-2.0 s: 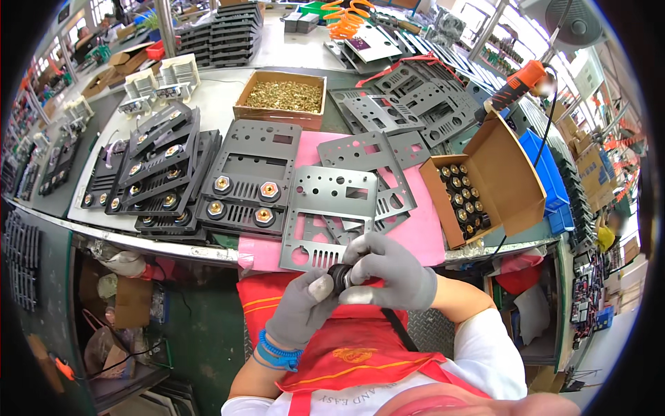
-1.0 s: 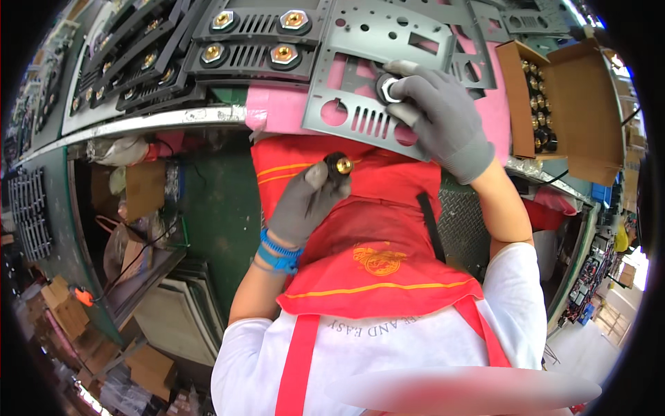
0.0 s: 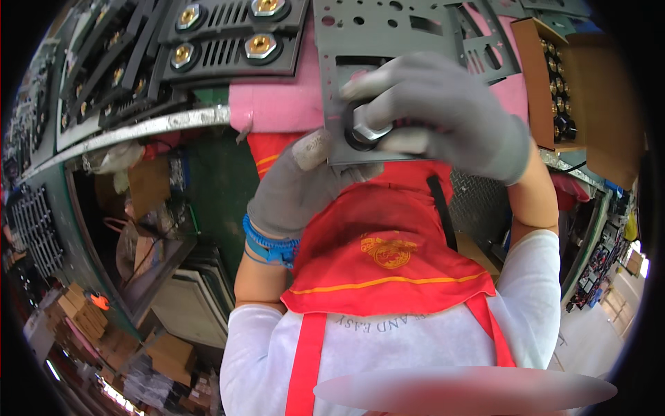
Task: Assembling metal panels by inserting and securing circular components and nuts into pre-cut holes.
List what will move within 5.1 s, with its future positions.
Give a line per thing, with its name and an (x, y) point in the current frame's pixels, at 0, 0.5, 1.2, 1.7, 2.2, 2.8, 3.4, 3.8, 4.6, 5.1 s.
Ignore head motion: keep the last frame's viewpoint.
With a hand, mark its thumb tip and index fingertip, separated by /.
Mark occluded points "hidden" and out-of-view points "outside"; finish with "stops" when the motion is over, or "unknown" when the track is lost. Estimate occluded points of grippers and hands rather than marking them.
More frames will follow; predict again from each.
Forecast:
gray perforated metal panel: (387, 79) (373, 66) (380, 50) (388, 53) (359, 52) (394, 44) stops
black and brass socket: (359, 127) (300, 146) (319, 136) (327, 123) (316, 100) (349, 89) (349, 89) (349, 89) (349, 89) (346, 81)
hex nut with black collar: (368, 125) (335, 151) (337, 133) (352, 123) (316, 100) (349, 89) (349, 89) (349, 89) (349, 89) (346, 81)
black and brass socket: hidden hidden hidden hidden hidden (559, 93) (447, 207) (433, 203) (407, 196) (373, 161)
hex nut with black collar: hidden hidden hidden hidden hidden (559, 93) (454, 207) (444, 207) (424, 205) (408, 25)
left hand: (312, 130)/(358, 111) (279, 140)/(314, 109) (281, 135)/(322, 101) (280, 118)/(313, 91) (291, 95)/(284, 115) (353, 119)/(328, 106) (428, 217)/(414, 207) (419, 209)/(428, 183) (366, 187)/(404, 181) (345, 156)/(375, 158)
right hand: (392, 147)/(380, 122) (330, 155)/(333, 133) (331, 129)/(358, 117) (344, 139)/(335, 119) (562, 66)/(570, 42) (548, 103)/(570, 81) (461, 231)/(480, 204) (445, 252)/(442, 277) (415, 224)/(435, 212) (415, 44)/(416, 33)

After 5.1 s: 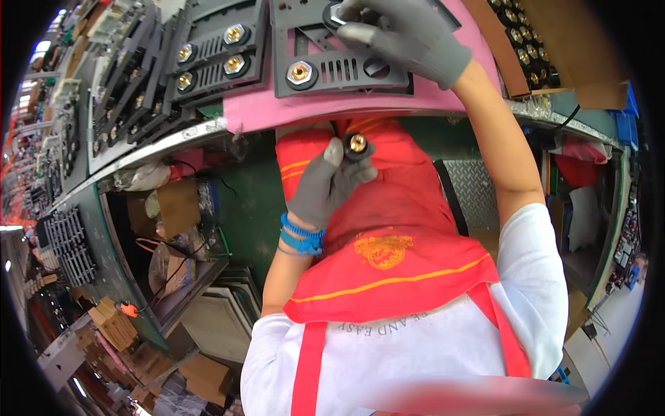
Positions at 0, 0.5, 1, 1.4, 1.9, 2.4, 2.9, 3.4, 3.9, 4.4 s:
gray perforated metal panel: (338, 31) (343, 88) (334, 73) (345, 69) (357, 58) (357, 60) (357, 61) stops
black and brass socket: (300, 74) (295, 136) (287, 109) (305, 111) (315, 106) (318, 107) (317, 110) (321, 107) (323, 108) (327, 110)
hex nut with black collar: (300, 74) (295, 136) (287, 109) (305, 111) (315, 106) (318, 107) (317, 110) (321, 107) (323, 108) (327, 110)
black and brass socket: (356, 146) (381, 147) (374, 122) (379, 117) (390, 113) (388, 112) (389, 116) (397, 113) stops
hex nut with black collar: (337, 15) (339, 57) (341, 70) (377, 113) (389, 111) (387, 111) (387, 114) (395, 110) stops
left hand: (328, 144)/(359, 143) (362, 143)/(387, 132) (343, 152)/(362, 118) (344, 101)/(377, 98) (357, 97)/(385, 91) (361, 100)/(389, 97) (363, 104)/(390, 98) (371, 99)/(397, 92) (371, 101)/(399, 98) (370, 102)/(395, 98)
right hand: (347, 28)/(347, 19) (348, 76)/(352, 59) (362, 93)/(357, 80) (401, 137)/(378, 111) (395, 129)/(391, 109) (390, 130)/(388, 111) (400, 133)/(392, 116) (414, 126)/(396, 104) (401, 140)/(404, 115) (406, 128)/(404, 112)

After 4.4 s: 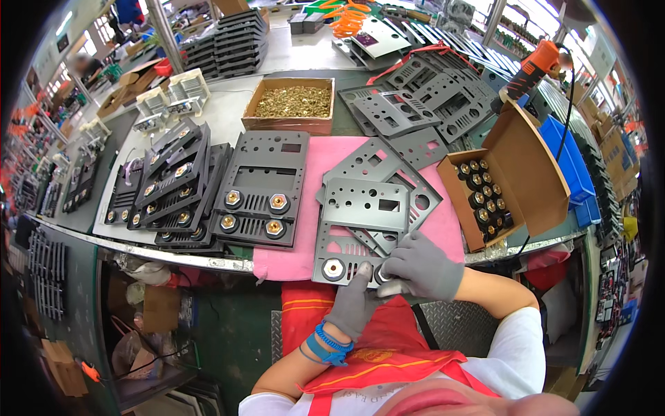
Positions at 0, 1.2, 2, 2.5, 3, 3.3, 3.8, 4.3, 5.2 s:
gray perforated metal panel: (361, 231) (350, 194) (253, 190) stops
gray perforated metal panel: (387, 182) (387, 182) (387, 182) (378, 205) (365, 224) (360, 225) stops
black and brass socket: (334, 269) (309, 236) (224, 216) stops
hex nut with black collar: (334, 269) (308, 238) (224, 216) stops
black and brass socket: (384, 272) (373, 252) (271, 221) stops
hex nut with black collar: (384, 272) (370, 254) (271, 221) stops
black and brass socket: hidden hidden hidden hidden hidden (407, 233) (368, 276) (357, 299) (344, 293)
hex nut with black collar: hidden hidden hidden hidden hidden hidden (380, 275) (359, 299) (353, 292)
left hand: (364, 264)/(382, 260) (348, 238)/(367, 235) (346, 291)/(343, 296) (395, 252)/(395, 244) (347, 275)/(344, 262) (386, 280)/(373, 256) (369, 300)/(357, 275) (331, 304)/(352, 286) (324, 295)/(351, 283)
right hand: (390, 284)/(388, 273) (376, 266)/(369, 247) (336, 220)/(329, 191) (464, 178)/(463, 159) (487, 175)/(484, 153) (431, 233)/(392, 216) (383, 285)/(379, 260) (377, 289)/(363, 281) (361, 316)/(358, 293)

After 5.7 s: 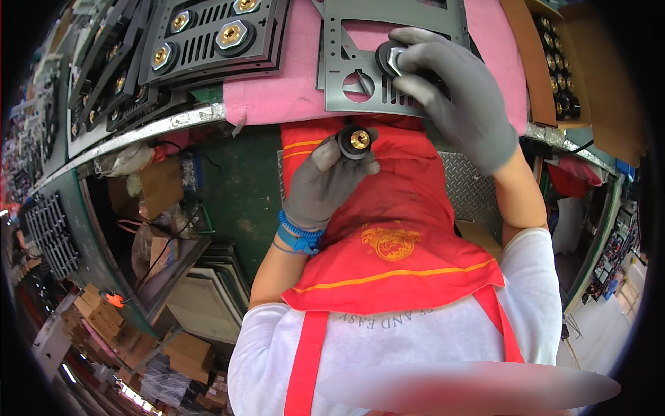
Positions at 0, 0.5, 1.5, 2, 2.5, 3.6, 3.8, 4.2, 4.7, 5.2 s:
gray perforated metal panel: (393, 42) (385, 75) (392, 54) (394, 43) (395, 46) (384, 34) (377, 36) (463, 35) stops
black and brass socket: (356, 141) (373, 134) (366, 104) (368, 105) (370, 107) (328, 81) (321, 86) (394, 76) hidden hidden
hex nut with black collar: (394, 59) (398, 96) (369, 101) (353, 115) (370, 107) (328, 81) (321, 86) (394, 76) hidden hidden
black and brass socket: hidden hidden hidden hidden hidden hidden (557, 18) (499, 50) (394, 95) hidden
hex nut with black collar: hidden hidden hidden hidden hidden hidden (560, 19) (524, 30) (405, 89) hidden
left hand: (324, 142)/(360, 131) (336, 144)/(381, 126) (328, 115)/(373, 97) (314, 117)/(355, 93) (314, 118)/(361, 99) (303, 73)/(293, 90) (288, 81)/(279, 87) (385, 96)/(371, 64) (393, 114)/(369, 87) (348, 140)/(359, 103)
right hand: (403, 82)/(410, 65) (413, 116)/(414, 97) (387, 128)/(373, 97) (372, 132)/(372, 109) (401, 121)/(407, 95) (520, 29)/(521, 8) (551, 29)/(551, 13) (522, 78)/(489, 33) (435, 110)/(428, 77) (412, 233)/(388, 244)

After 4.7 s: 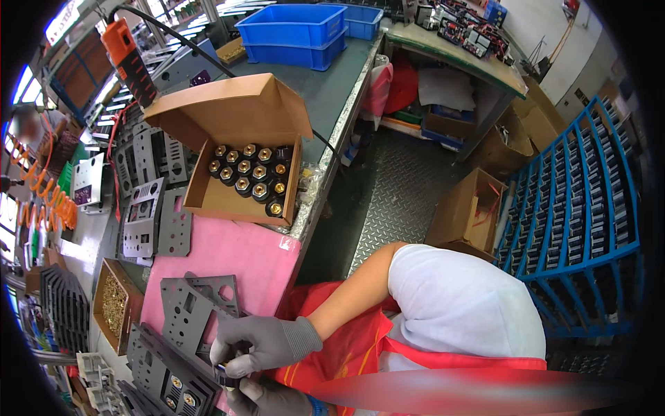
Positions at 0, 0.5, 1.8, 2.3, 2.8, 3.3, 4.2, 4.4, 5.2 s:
gray perforated metal panel: (199, 328) (199, 328) (219, 335) (220, 343) (226, 346) (224, 345) (223, 324) (222, 329) (223, 308)
black and brass socket: hidden hidden (233, 387) (230, 388) (226, 389) (227, 383) (237, 366) (234, 370) (238, 347)
hex nut with black collar: hidden hidden (233, 387) (230, 388) (226, 389) (227, 383) (237, 366) (234, 370) (238, 347)
black and brass socket: (228, 378) hidden (261, 364) (263, 362) (263, 356) (266, 352) (269, 333) (269, 333) (271, 311)
hex nut with black collar: (226, 370) hidden (230, 350) (231, 350) (226, 345) (258, 360) (267, 336) (262, 346) (271, 311)
left hand: (239, 378)/(229, 373) (245, 399)/(236, 379) (260, 373)/(258, 358) (253, 393)/(248, 362) (261, 387)/(255, 356) (239, 363)/(246, 341) (249, 346)/(256, 326) (246, 347)/(252, 325) (246, 331)/(256, 310)
right hand: (233, 370)/(220, 363) (273, 412)/outside (243, 355)/(233, 347) (244, 353)/(234, 349) (237, 346)/(226, 342) (275, 359)/(261, 358) (279, 332)/(263, 336) (279, 340)/(260, 346) (264, 332)/(259, 311)

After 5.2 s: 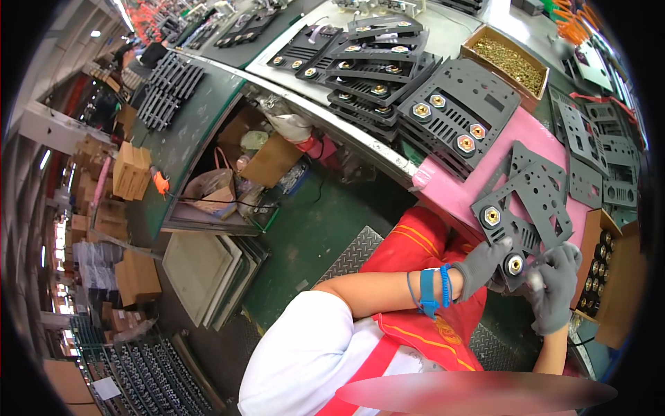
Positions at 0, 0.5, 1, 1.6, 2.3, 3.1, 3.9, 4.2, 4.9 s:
gray perforated metal panel: (525, 213) (527, 209) (497, 108) (487, 101) stops
gray perforated metal panel: (532, 172) (532, 172) (532, 172) (508, 197) (508, 220) (512, 216) (512, 216) (512, 216) (510, 222)
black and brass socket: (492, 216) (498, 211) (459, 99) (446, 91) stops
hex nut with black collar: (492, 216) (498, 211) (459, 99) (446, 91) stops
black and brass socket: (513, 265) (518, 268) (509, 156) (484, 122) (484, 122) (484, 122) (484, 122) (484, 122) hidden
hex nut with black collar: (513, 265) (518, 265) (509, 156) (484, 122) (484, 122) (484, 122) (484, 122) (484, 122) hidden
black and brass socket: hidden hidden hidden hidden (618, 248) (501, 262) (466, 261) (466, 249) (450, 252)
hex nut with black collar: hidden hidden hidden hidden hidden (509, 267) (467, 266) (476, 253) (498, 224)
left hand: (509, 236)/(518, 250) (516, 236)/(523, 256) (487, 133)/(504, 162) (517, 242)/(521, 226) (476, 249)/(484, 237) (491, 287)/(492, 257) (443, 244)/(470, 256) (456, 230)/(475, 239) (436, 237)/(455, 247)
right hand: (527, 277)/(539, 274) (523, 279)/(526, 264) (493, 167)/(495, 118) (526, 167)/(527, 142) (616, 248)/(626, 242) (515, 268)/(518, 251) (520, 250)/(522, 229) (466, 277)/(485, 259) (493, 238)/(505, 230)

